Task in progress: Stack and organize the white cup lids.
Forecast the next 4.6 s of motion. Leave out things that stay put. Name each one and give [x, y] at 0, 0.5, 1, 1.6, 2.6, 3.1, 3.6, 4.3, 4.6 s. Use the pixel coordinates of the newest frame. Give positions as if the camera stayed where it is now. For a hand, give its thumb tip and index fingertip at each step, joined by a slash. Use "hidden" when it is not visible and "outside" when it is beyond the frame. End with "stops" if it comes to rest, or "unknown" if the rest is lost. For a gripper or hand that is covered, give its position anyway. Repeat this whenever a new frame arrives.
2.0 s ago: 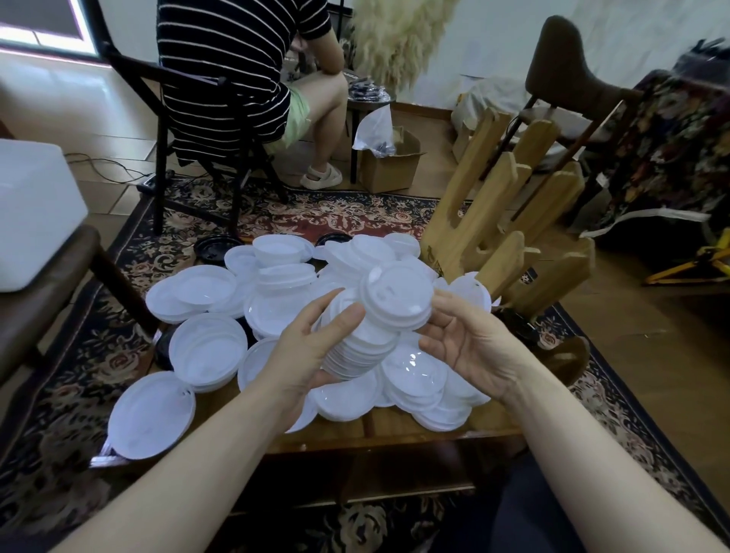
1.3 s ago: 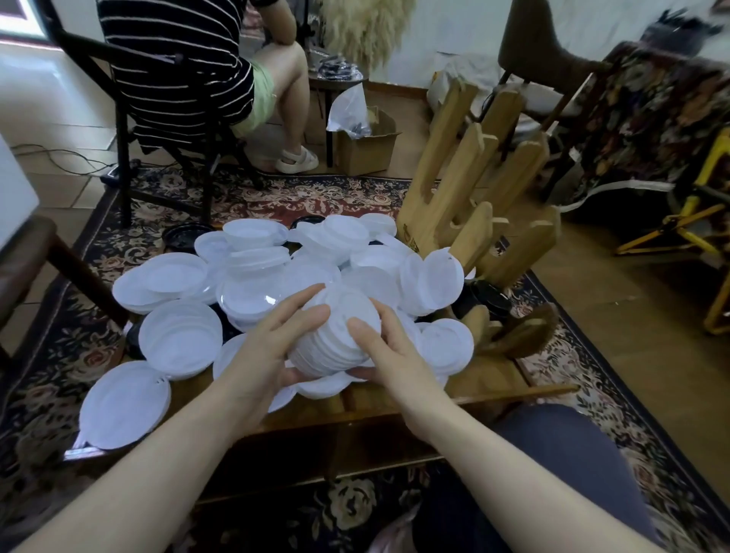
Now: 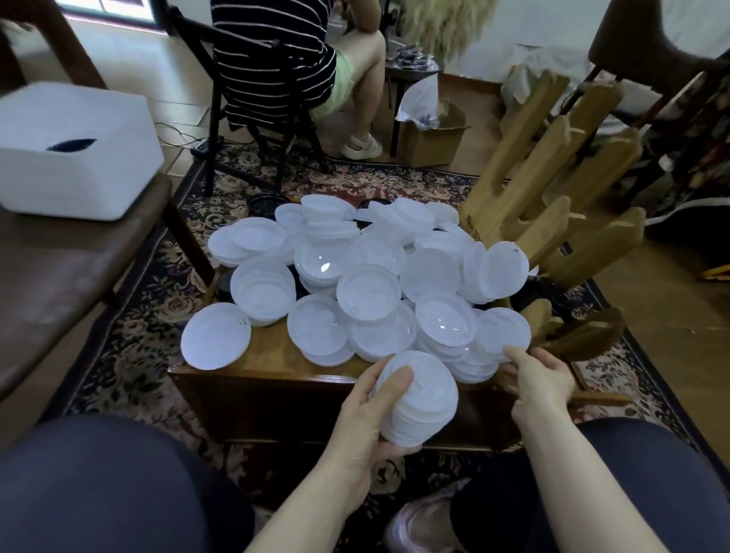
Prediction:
stack of white cup lids: [417, 398] [405, 374] [405, 377] [385, 399] [283, 369] [266, 369] [280, 372] [331, 379] [345, 371]
nested white cup lids: [501, 334] [506, 323] [512, 335] [416, 384] hidden hidden hidden hidden hidden
nested white cup lids: [262, 290] [262, 290] [262, 290] [262, 290] [262, 290] [261, 286] [316, 263] [354, 355] hidden
left hand: [415, 377]/[411, 360] [401, 354]/[389, 333] [402, 354]/[390, 332] [393, 373]/[379, 351] [251, 356]/[248, 342] [226, 361]/[223, 345] [248, 360]/[243, 343] [311, 359]/[302, 337] [327, 365]/[317, 340]
right hand: [500, 343]/[525, 344] [515, 334]/[530, 323] [524, 349]/[535, 338] [426, 385]/[421, 368] [313, 298]/[300, 287] [249, 327]/[263, 315] [340, 257]/[333, 262] [350, 344]/[362, 331] [354, 346]/[351, 334]

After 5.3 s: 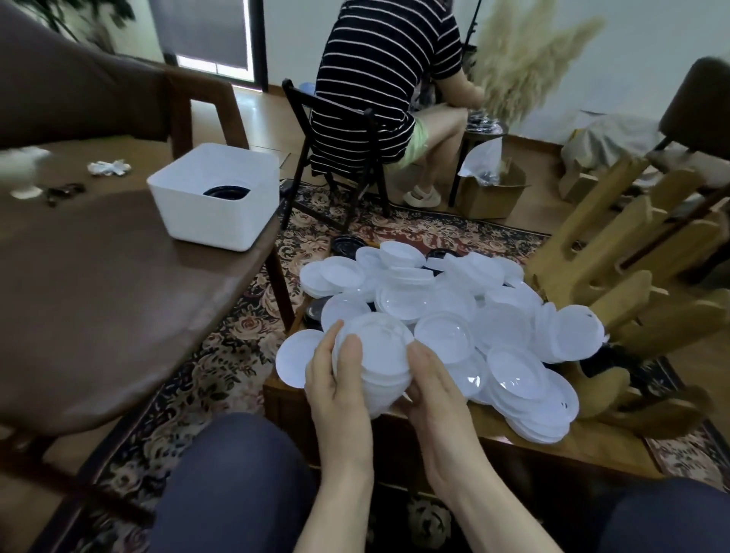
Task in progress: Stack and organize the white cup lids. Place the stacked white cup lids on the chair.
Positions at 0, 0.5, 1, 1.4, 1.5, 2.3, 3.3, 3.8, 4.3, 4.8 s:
stack of white cup lids: [374, 363] [214, 271] [176, 252] [166, 253] [164, 261] stops
white cup lid: [444, 339] [444, 339] [444, 339] [444, 339] [444, 339] [444, 339] [458, 309] [482, 312] hidden hidden
stack of white cup lids: hidden hidden hidden hidden hidden hidden [449, 350] [452, 352] [450, 318] [392, 291]
nested white cup lids: hidden hidden hidden hidden hidden hidden hidden hidden [452, 358] [442, 344]
left hand: [350, 340]/[345, 312] [147, 229]/[171, 229] [95, 208]/[121, 209] [76, 209]/[119, 217] [73, 214]/[111, 225] [416, 296]/[416, 279] [448, 334]/[431, 300] [437, 356]/[426, 316] [456, 315]/[448, 305] [388, 284]/[385, 278]
right hand: [402, 341]/[385, 337] [202, 237]/[220, 241] [166, 230]/[174, 228] [173, 235]/[196, 222] [182, 240]/[198, 223] [479, 345]/[476, 324] [456, 344]/[463, 347] [507, 315]/[501, 317] [476, 311]/[457, 313] [458, 343]/[458, 320]

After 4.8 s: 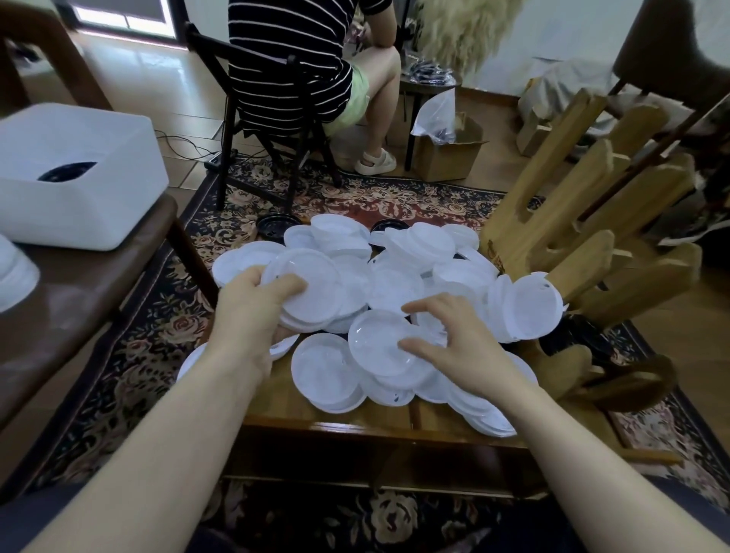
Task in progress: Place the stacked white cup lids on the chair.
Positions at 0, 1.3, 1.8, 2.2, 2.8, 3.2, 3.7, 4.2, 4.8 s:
stack of white cup lids: [302, 290] [364, 316] [376, 317] [390, 310] [386, 314] [329, 299] [333, 308] [340, 321] [359, 322]
nested white cup lids: [382, 342] [396, 293] [403, 298] hidden hidden hidden hidden hidden hidden
nested white cup lids: hidden [403, 366] [403, 366] [403, 366] [403, 366] [402, 355] [397, 347] [406, 339] [421, 289]
left hand: [303, 278]/[298, 270] [357, 287]/[365, 285] [349, 296]/[371, 291] [357, 299]/[380, 296] [365, 293]/[379, 295] [321, 281]/[320, 272] [327, 294]/[326, 290] [334, 305]/[331, 302] [350, 303]/[353, 301]
right hand: [399, 340]/[400, 311] [430, 291]/[408, 290] [406, 307]/[427, 289] [407, 307]/[417, 316] [406, 307]/[413, 317] [411, 400]/[406, 375] [405, 378]/[418, 371] [409, 363]/[432, 362] [451, 296]/[438, 278]

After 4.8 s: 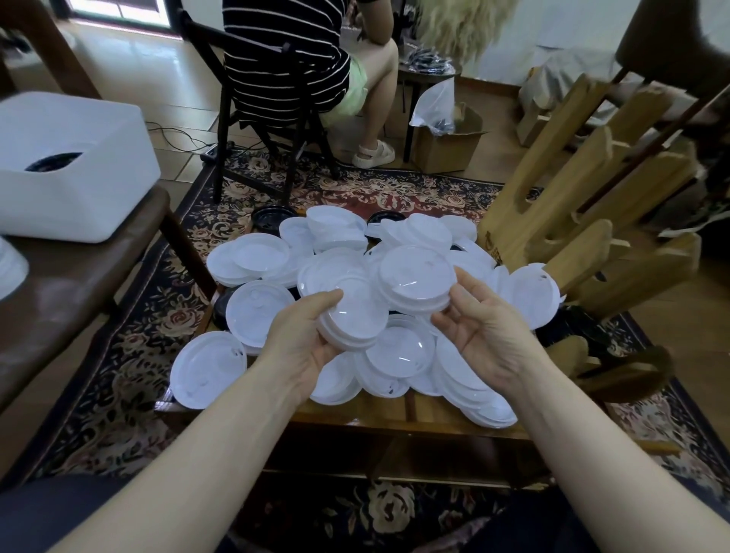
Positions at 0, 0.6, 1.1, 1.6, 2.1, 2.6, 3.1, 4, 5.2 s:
stack of white cup lids: [352, 314] [364, 316] [376, 307] [331, 298] [341, 299] [363, 314] [368, 318] [397, 313] [360, 304]
nested white cup lids: [415, 279] [386, 285] hidden hidden hidden hidden hidden hidden hidden
nested white cup lids: [400, 348] [400, 348] [400, 348] [393, 347] [428, 293] [398, 283] [397, 288] hidden hidden
left hand: [344, 294]/[347, 293] [347, 283]/[365, 285] [366, 290]/[369, 290] [323, 283]/[323, 278] [333, 287]/[333, 282] [359, 283]/[351, 258] [361, 284]/[363, 262] [388, 297]/[383, 271] [350, 293]/[345, 258]
right hand: [446, 287]/[434, 269] [402, 303]/[414, 270] [394, 319]/[402, 283] [395, 383]/[392, 355] [446, 288]/[448, 291] [405, 325]/[418, 253] [400, 323]/[422, 258] [374, 335]/[415, 281] [448, 328]/[456, 278]

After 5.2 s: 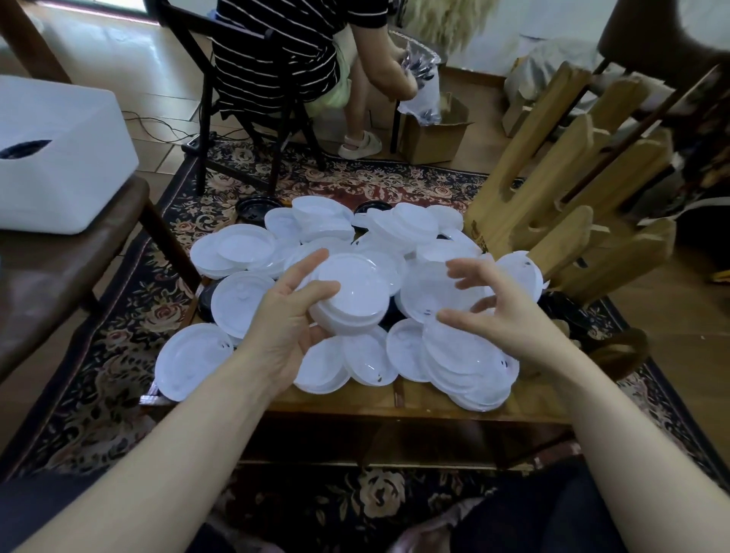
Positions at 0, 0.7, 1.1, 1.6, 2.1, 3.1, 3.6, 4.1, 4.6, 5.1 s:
stack of white cup lids: [348, 293] [365, 305] [384, 318] [379, 319] [391, 310] [363, 306] [367, 311] [381, 322] [387, 322] [397, 317]
nested white cup lids: [440, 293] [477, 295] [418, 285] [412, 294] hidden hidden hidden hidden hidden hidden
nested white cup lids: [459, 350] [459, 350] [459, 350] [459, 350] [459, 350] [465, 360] [454, 342] [414, 317] [411, 309] hidden
left hand: [338, 282]/[332, 247] [356, 293]/[352, 259] [377, 283]/[373, 266] [376, 284]/[376, 266] [383, 277]/[377, 273] [349, 287]/[348, 260] [362, 298]/[356, 263] [418, 319]/[391, 273] [380, 290]/[383, 274] [375, 270]/[391, 277]
right hand: [435, 315]/[443, 265] [494, 291]/[497, 297] [442, 314]/[443, 262] [409, 337]/[424, 269] [412, 336]/[419, 273] [455, 367]/[462, 322] [427, 362]/[448, 294] [414, 290]/[412, 275] [398, 343]/[408, 263] [395, 337]/[411, 272]

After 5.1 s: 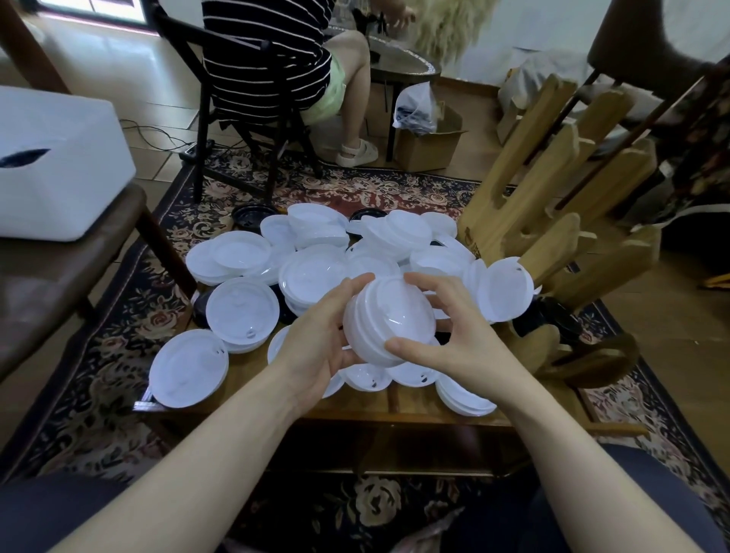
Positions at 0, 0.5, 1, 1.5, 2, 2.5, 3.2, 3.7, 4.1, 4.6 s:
stack of white cup lids: [388, 322] [387, 324] [373, 313] [373, 316] [372, 315] [371, 312] [374, 321] [384, 319] [372, 313] [375, 317]
nested white cup lids: [504, 290] [504, 290] [496, 280] [498, 281] [483, 273] [443, 254] [399, 296] hidden hidden hidden
nested white cup lids: hidden hidden hidden hidden [486, 308] [486, 308] [486, 308] [486, 308] [481, 305] [458, 280]
left hand: [366, 276]/[382, 282] [390, 312]/[369, 266] [366, 301]/[362, 263] [369, 301]/[363, 265] [369, 298]/[363, 265] [369, 293]/[361, 262] [371, 290]/[375, 270] [377, 306]/[377, 271] [367, 303]/[364, 264] [373, 305]/[368, 266]
right hand: [387, 342]/[402, 277] [381, 350]/[389, 281] [470, 287]/[486, 265] [469, 284]/[479, 268] [502, 278]/[503, 267] [449, 301]/[441, 260] [383, 331]/[415, 264] [385, 326]/[407, 281] [476, 320]/[477, 312] [491, 283]/[473, 273]

